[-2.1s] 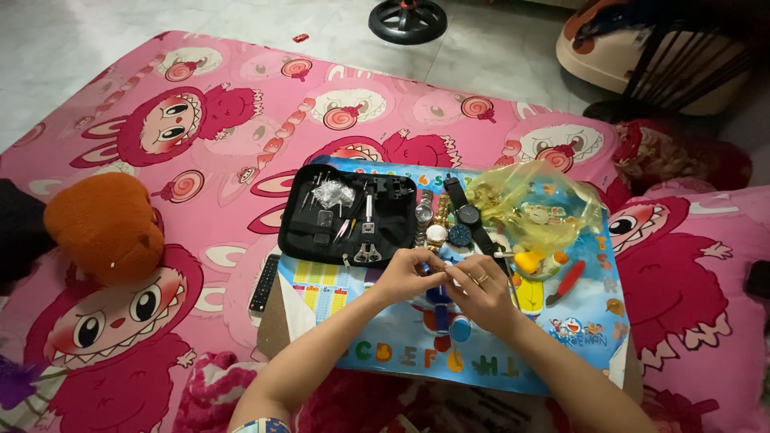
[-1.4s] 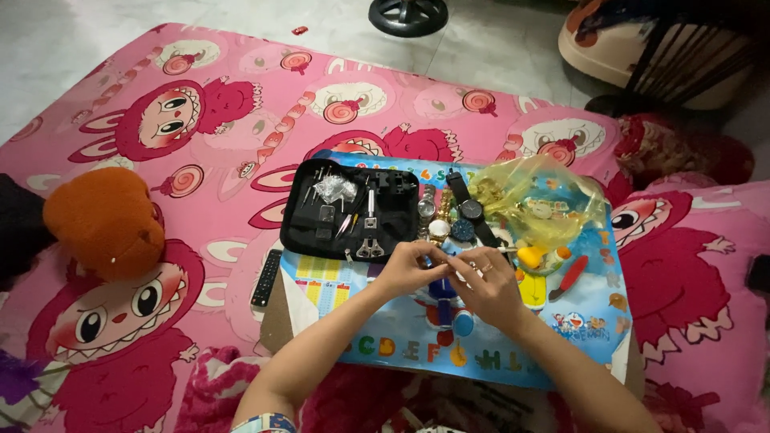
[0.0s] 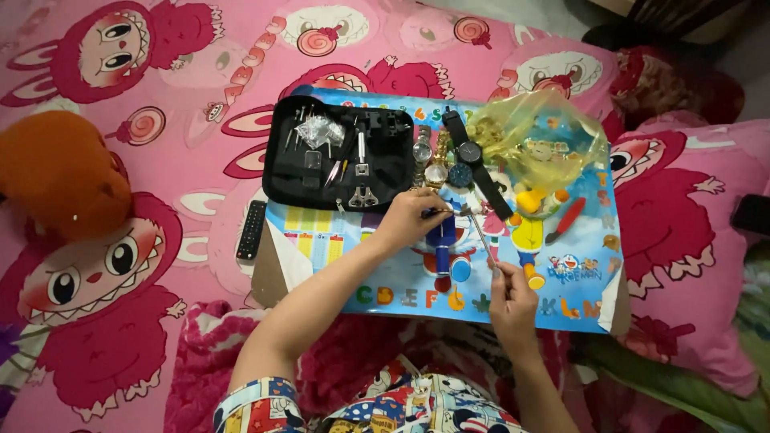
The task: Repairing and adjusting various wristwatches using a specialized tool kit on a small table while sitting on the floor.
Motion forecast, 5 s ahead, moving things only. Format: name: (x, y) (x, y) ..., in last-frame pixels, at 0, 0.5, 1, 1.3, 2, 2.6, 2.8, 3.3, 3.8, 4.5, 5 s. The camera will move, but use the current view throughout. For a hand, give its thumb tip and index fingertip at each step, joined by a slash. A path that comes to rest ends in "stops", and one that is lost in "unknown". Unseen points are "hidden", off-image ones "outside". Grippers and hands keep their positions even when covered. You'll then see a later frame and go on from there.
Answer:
small metal watch bracelet: (448, 209) (449, 211) (450, 211) (451, 210) (447, 208) (442, 194) (443, 197) (445, 197) stops
long thin metal tool: (485, 245) (479, 247) (480, 245) (479, 246) (480, 247) (537, 249) (535, 247) (542, 271) stops
left hand: (446, 213)/(447, 210) (447, 216)/(449, 210) (445, 214)/(448, 209) (444, 215)/(447, 210) (443, 216)/(445, 209) (443, 198)/(442, 193) (443, 199)/(442, 196) (448, 199)/(441, 199) (453, 193)/(446, 196) stops
right hand: (500, 268)/(489, 265) (492, 263)/(482, 258) (492, 263)/(484, 258) (486, 261)/(480, 259) (485, 267)/(484, 261) (537, 265)/(541, 264) (536, 263)/(539, 263) (544, 273)/(560, 259) (705, 377)/(751, 341) (611, 289)/(616, 275) unknown

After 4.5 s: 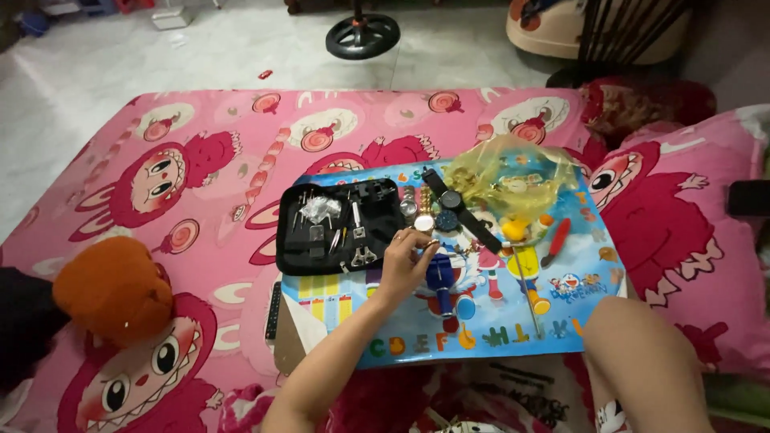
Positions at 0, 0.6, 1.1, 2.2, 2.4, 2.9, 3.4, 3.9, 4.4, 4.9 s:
small metal watch bracelet: (432, 243) (429, 245) (421, 249) (410, 237) (411, 238) (424, 250) stops
short metal watch band link piece: (469, 250) (469, 250) (469, 250) (456, 255) (450, 253) stops
left hand: (438, 243)/(433, 245) (434, 244)/(429, 248) (429, 246)/(422, 251) (406, 237)/(407, 235) (411, 239)/(412, 235) (427, 253)/(432, 248) stops

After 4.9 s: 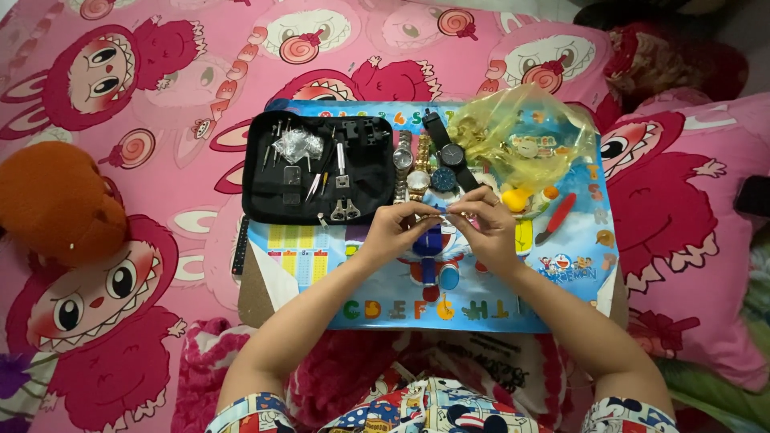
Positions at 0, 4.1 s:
left hand: (436, 218)/(440, 212) (423, 210)/(423, 209)

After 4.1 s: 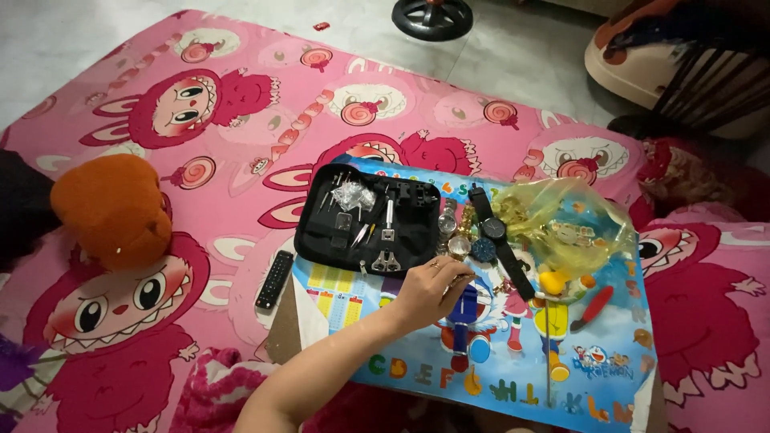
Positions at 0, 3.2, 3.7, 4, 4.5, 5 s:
small metal watch bracelet: (466, 275) (457, 253) (451, 257) (448, 256) (455, 264) (461, 278)
left hand: (470, 275)/(470, 273) (458, 256)/(457, 256) (448, 257)/(448, 255) (448, 259)/(449, 255) (455, 269)/(457, 265) (459, 285)/(463, 282)

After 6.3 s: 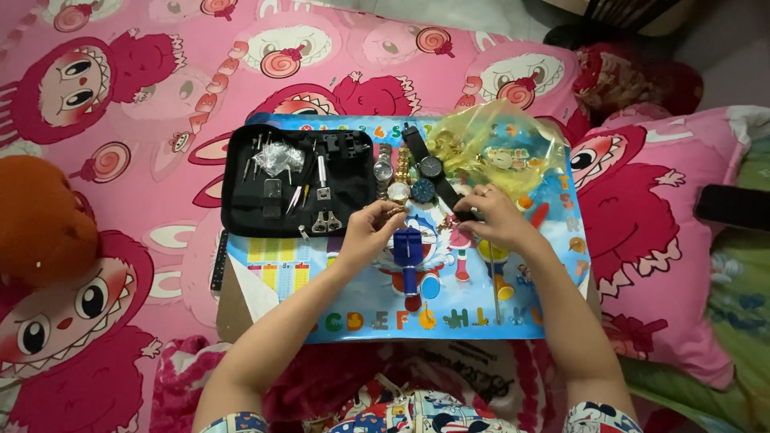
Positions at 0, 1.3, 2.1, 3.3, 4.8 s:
small metal watch bracelet: (398, 210) (399, 216) (400, 218) (412, 230) (414, 232)
short metal watch band link piece: (446, 223) (446, 223) (446, 224) (432, 225) (426, 228)
left hand: (406, 217)/(407, 213) (406, 220)/(405, 216) (404, 221)/(406, 220) (414, 230)/(416, 227) (413, 230)/(415, 227)
right hand: (458, 227)/(457, 215) (467, 225)/(476, 191) (461, 225)/(463, 221) (441, 230)/(436, 222) (433, 234)/(427, 226)

